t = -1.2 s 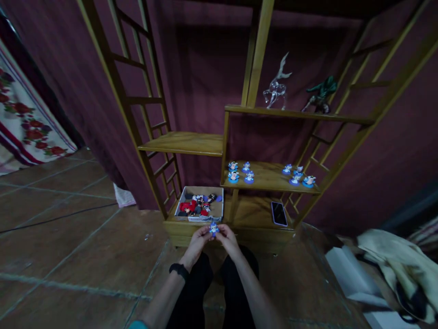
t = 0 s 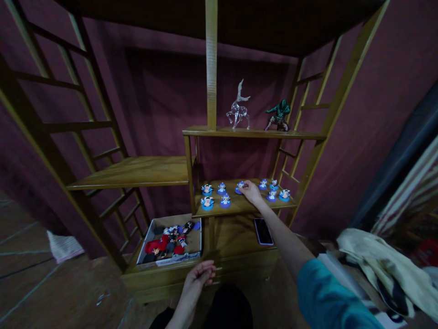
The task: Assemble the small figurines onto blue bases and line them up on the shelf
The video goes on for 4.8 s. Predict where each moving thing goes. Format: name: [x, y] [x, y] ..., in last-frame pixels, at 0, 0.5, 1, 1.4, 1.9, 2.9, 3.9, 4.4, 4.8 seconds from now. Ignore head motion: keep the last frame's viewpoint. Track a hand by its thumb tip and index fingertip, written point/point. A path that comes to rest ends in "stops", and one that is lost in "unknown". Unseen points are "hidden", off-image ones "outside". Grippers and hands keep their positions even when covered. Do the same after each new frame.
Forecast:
round blue base: hidden hidden [226, 219] [210, 216] hidden hidden hidden hidden [159, 232]
left hand: [213, 269]/[213, 263] [202, 284]/[203, 280] [198, 289]/[199, 285] [191, 276]/[192, 273] [156, 248]/[153, 244] [143, 235]/[140, 232] [143, 234]/[142, 230] [165, 232]/[165, 230] [156, 232]/[157, 230]
right hand: [239, 188]/[241, 186] [233, 189]/[233, 187] [236, 190]/[236, 186] [236, 191]/[236, 185] [203, 249]/[200, 248] [178, 233]/[176, 229] [181, 242]/[181, 237] [175, 229]/[176, 228] [175, 226]/[170, 226]

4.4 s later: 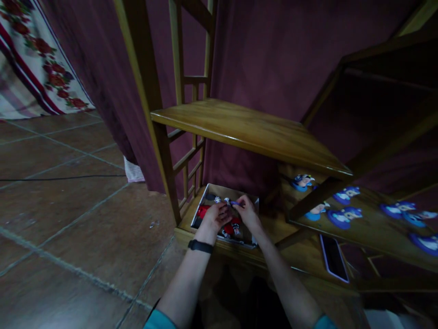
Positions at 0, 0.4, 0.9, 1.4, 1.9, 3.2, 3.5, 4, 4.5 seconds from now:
round blue base: hidden [218, 201] [210, 197] [237, 208] [246, 214] [246, 210] [245, 210] [246, 213] [241, 215]
small purple-and-white figurine: hidden hidden hidden [250, 212] [252, 211] [252, 211] [251, 210] [251, 211] [240, 209]
left hand: [225, 205]/[226, 203] [215, 200]/[217, 198] [207, 196]/[211, 194] [231, 205]/[233, 206] [244, 209]/[244, 211] [247, 211]/[247, 210] [245, 212]/[245, 212] [244, 213]/[242, 215] [239, 212]/[239, 212]
right hand: [235, 206]/[236, 205] [234, 201]/[228, 198] [232, 205]/[229, 202] [255, 215]/[255, 213] [253, 213]/[256, 210] [252, 214]/[255, 212] [250, 215]/[253, 212] [247, 216]/[250, 213] [244, 217]/[244, 208]

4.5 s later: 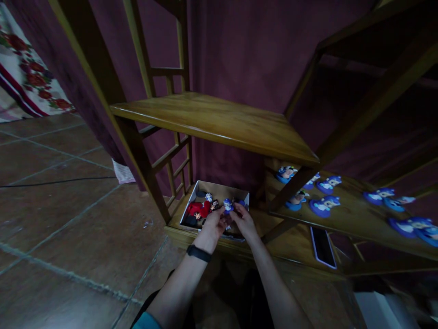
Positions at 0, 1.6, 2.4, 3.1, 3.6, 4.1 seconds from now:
round blue base: [229, 210] [234, 207] [240, 209] [231, 210] stops
small purple-and-white figurine: [228, 205] [238, 203] [242, 207] [233, 204] [230, 202] [230, 201]
left hand: [227, 207]/[227, 207] [232, 214]/[234, 204] [230, 217]/[236, 206] [232, 215]/[234, 208] [234, 213]/[233, 208] [233, 213]/[230, 206]

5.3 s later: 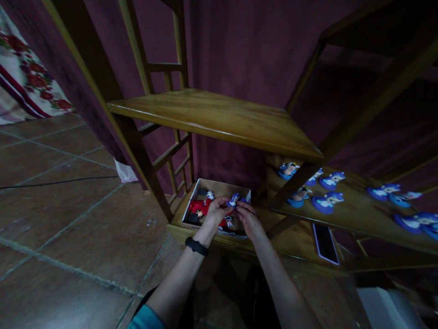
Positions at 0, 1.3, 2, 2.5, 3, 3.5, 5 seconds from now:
left hand: [235, 209]/[231, 202] [232, 210]/[232, 199] [232, 209]/[231, 200] [232, 206]/[230, 201] [232, 207]/[230, 200] [231, 206]/[229, 199] [228, 200]/[229, 203]

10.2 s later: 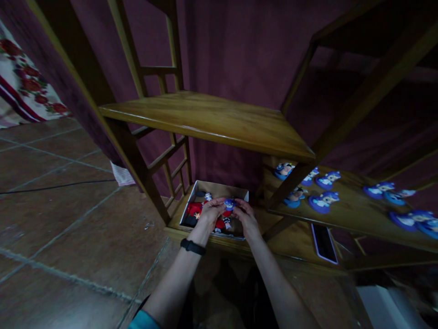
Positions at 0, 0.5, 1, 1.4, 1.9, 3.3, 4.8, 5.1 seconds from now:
round blue base: [229, 207] [231, 208] [230, 209] [231, 210] [231, 205] [241, 260] [240, 285] [239, 284]
small purple-and-white figurine: [229, 203] [231, 204] [232, 206] [232, 207] [231, 199] [240, 250] [239, 272] [238, 273]
left hand: [228, 205]/[226, 201] [229, 206]/[227, 201] [228, 208]/[227, 203] [229, 211]/[228, 204] [230, 207]/[228, 201] [239, 256]/[234, 248] [242, 286]/[236, 275] [241, 287]/[233, 275]
right hand: [236, 207]/[236, 201] [236, 207]/[235, 202] [236, 207]/[234, 203] [236, 208]/[234, 204] [235, 208]/[237, 203] [247, 261]/[243, 253] [244, 294]/[241, 280] [243, 295]/[239, 282]

